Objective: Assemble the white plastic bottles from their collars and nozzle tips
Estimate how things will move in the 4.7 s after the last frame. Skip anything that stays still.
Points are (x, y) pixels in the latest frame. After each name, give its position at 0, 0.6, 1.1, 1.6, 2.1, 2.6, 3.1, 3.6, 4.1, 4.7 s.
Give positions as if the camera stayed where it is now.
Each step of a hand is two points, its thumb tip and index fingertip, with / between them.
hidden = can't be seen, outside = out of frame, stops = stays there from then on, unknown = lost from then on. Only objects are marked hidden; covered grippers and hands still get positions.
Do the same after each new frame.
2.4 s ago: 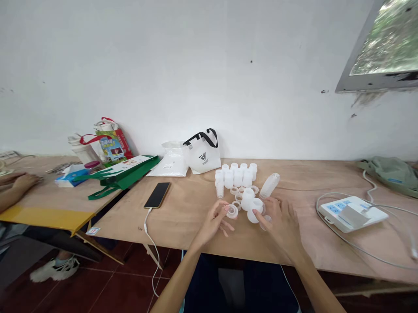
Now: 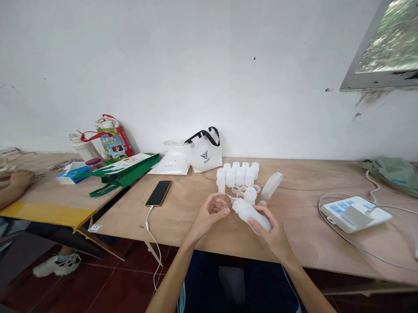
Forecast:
white plastic bottle: (254, 217) (248, 221) (273, 204) (261, 220) (268, 212) (256, 224) (249, 219) (201, 197) (199, 196) (205, 188)
white collar with nozzle tip: (237, 205) (231, 214) (260, 194) (247, 210) (252, 205) (240, 212) (234, 207) (199, 188) (198, 188) (203, 180)
clear plastic cap: hidden hidden (268, 223) (246, 211) (222, 199) (232, 208) (228, 203) (198, 184) (197, 186) (203, 176)
left hand: (230, 210)/(226, 197) (233, 215)/(230, 202) (236, 214)/(229, 197) (246, 230)/(243, 215) (222, 200)/(218, 195) (237, 213)/(234, 205) (240, 215)/(230, 195) (203, 193)/(196, 183) (204, 202)/(197, 191) (204, 200)/(203, 206)
right hand: (249, 218)/(248, 210) (242, 224)/(242, 213) (269, 211)/(269, 200) (258, 223)/(254, 213) (261, 218)/(259, 205) (256, 224)/(251, 211) (245, 224)/(244, 207) (248, 221)/(243, 208) (250, 218)/(245, 214) (242, 222)/(238, 221)

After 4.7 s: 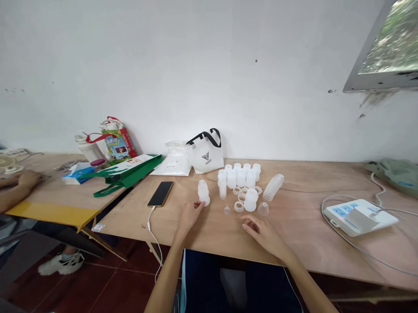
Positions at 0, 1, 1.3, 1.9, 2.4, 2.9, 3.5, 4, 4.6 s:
white collar ring: (239, 207) (239, 207) (239, 207) (241, 218) (240, 217) (239, 217) (239, 217) (241, 218) (242, 216)
clear nozzle tip: (227, 210) (227, 210) (229, 212) (230, 212) (239, 214) (239, 215) (239, 216) (242, 218) (243, 217)
left hand: (206, 202)/(204, 207) (227, 216)/(231, 209) (231, 217)/(235, 213) (229, 209)/(233, 210) (239, 215)/(243, 213) (240, 216)/(241, 213) (239, 214)/(236, 220) (240, 215)/(238, 222) (242, 216)/(238, 226)
right hand: (243, 224)/(239, 223) (247, 221)/(242, 212) (247, 220)/(242, 208) (243, 218)/(242, 222) (244, 214)/(242, 217) (244, 214)/(240, 214) (241, 217)/(237, 213) (242, 216)/(241, 217) (242, 216)/(243, 217)

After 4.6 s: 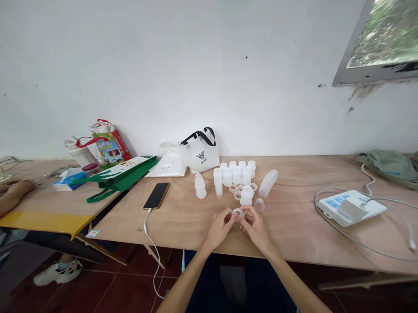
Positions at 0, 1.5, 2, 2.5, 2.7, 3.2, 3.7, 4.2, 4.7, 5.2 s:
white plastic bottle: (247, 197) (247, 197) (247, 197) (247, 197) (247, 197) (247, 197) (247, 197) (249, 200) (255, 209) (244, 219)
white collar ring: (238, 214) (238, 215) (236, 216) (238, 215) (238, 215) (237, 212) (231, 207) (232, 208) (229, 204) (234, 210)
clear nozzle tip: (238, 215) (238, 215) (236, 215) (238, 215) (238, 215) (237, 211) (231, 205) (231, 206) (229, 203) (231, 207)
left hand: (237, 214)/(234, 224) (237, 212)/(232, 224) (236, 212)/(230, 224) (238, 217)/(233, 224) (237, 217)/(232, 224) (235, 209)/(233, 217) (234, 211)/(229, 200) (236, 213)/(233, 204) (232, 209)/(229, 201) (239, 216)/(234, 207)
right hand: (237, 214)/(239, 214) (239, 212)/(239, 214) (237, 214)/(239, 216) (237, 215)/(240, 214) (236, 215)/(240, 215) (238, 213)/(237, 210) (252, 208)/(251, 192) (253, 206)/(252, 197) (258, 204)/(263, 194) (237, 221)/(244, 203)

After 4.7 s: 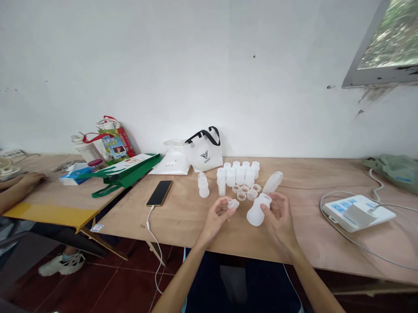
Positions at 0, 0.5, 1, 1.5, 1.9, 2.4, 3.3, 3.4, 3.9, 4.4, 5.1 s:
white plastic bottle: (259, 210) (248, 220) (246, 218) (244, 218) (249, 216) (249, 218) (248, 222) (248, 219) (248, 218) (247, 219) (250, 230)
white collar ring: (233, 204) (238, 210) (234, 212) (230, 209) (233, 210) (230, 211) (231, 210) (231, 208) (231, 208) (230, 210) (237, 214)
clear nozzle tip: (233, 203) (235, 208) (230, 209) (226, 207) (227, 208) (224, 208) (225, 206) (225, 204) (225, 204) (225, 207) (233, 209)
left hand: (236, 209)/(232, 201) (243, 216)/(238, 208) (242, 221)/(238, 208) (237, 215)/(232, 205) (237, 216)/(231, 206) (234, 219)/(230, 200) (232, 223)/(229, 195) (230, 216)/(226, 193) (230, 213)/(225, 195) (229, 211)/(229, 204) (237, 221)/(236, 204)
right hand: (262, 205)/(268, 195) (241, 222)/(248, 204) (239, 223)/(246, 204) (242, 227)/(242, 210) (249, 220)/(244, 209) (244, 222)/(242, 212) (246, 217)/(243, 216) (246, 216)/(243, 214) (245, 218)/(244, 212) (243, 221)/(243, 212) (245, 233)/(236, 221)

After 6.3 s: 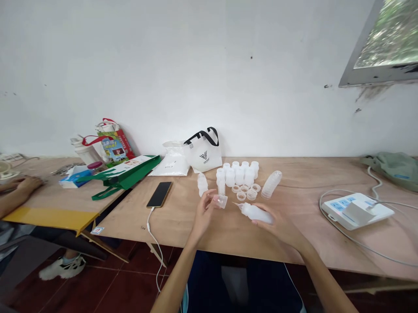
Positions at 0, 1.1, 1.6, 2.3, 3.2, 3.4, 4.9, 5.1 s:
white plastic bottle: (259, 215) (254, 231) (248, 227) (205, 198) stops
clear plastic cap: (221, 201) (233, 211) (230, 204) (202, 186) stops
white collar ring: (245, 209) (239, 216) (236, 210) (203, 191) stops
left hand: (218, 198)/(218, 192) (235, 211)/(237, 207) (239, 213)/(230, 193) (208, 201)/(201, 184) (234, 218)/(235, 210) stops
right hand: (253, 219)/(251, 206) (248, 224)/(239, 224) (247, 212)/(238, 210) (241, 219)/(239, 216) (246, 219)/(241, 212) stops

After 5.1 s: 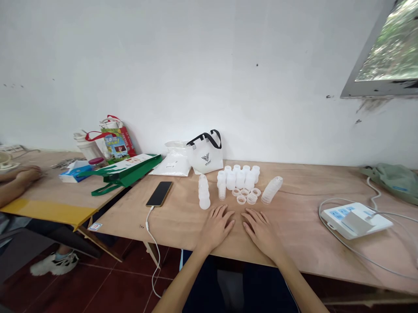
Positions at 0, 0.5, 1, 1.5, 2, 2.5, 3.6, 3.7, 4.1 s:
pair of white collar rings: (246, 199) (246, 199) (246, 200) (240, 223) (239, 224) (239, 225) (234, 220) stops
pair of white plastic bottles: (253, 177) (253, 177) (253, 177) (253, 177) (252, 179) (269, 161) (249, 214) stops
left hand: (233, 221)/(235, 213) (233, 221)/(235, 213) (244, 218)/(244, 205) (245, 233)/(240, 229) (245, 236)/(238, 231) (245, 235)/(239, 231) (241, 226)/(235, 224) (240, 225)/(231, 227) (240, 222)/(234, 227)
right hand: (245, 223)/(241, 216) (246, 223)/(241, 216) (246, 223)/(242, 215) (263, 203)/(255, 198) (256, 175)/(253, 174) (277, 161)/(272, 160) (268, 204)/(260, 196) (274, 192)/(281, 181) (269, 184)/(276, 175)

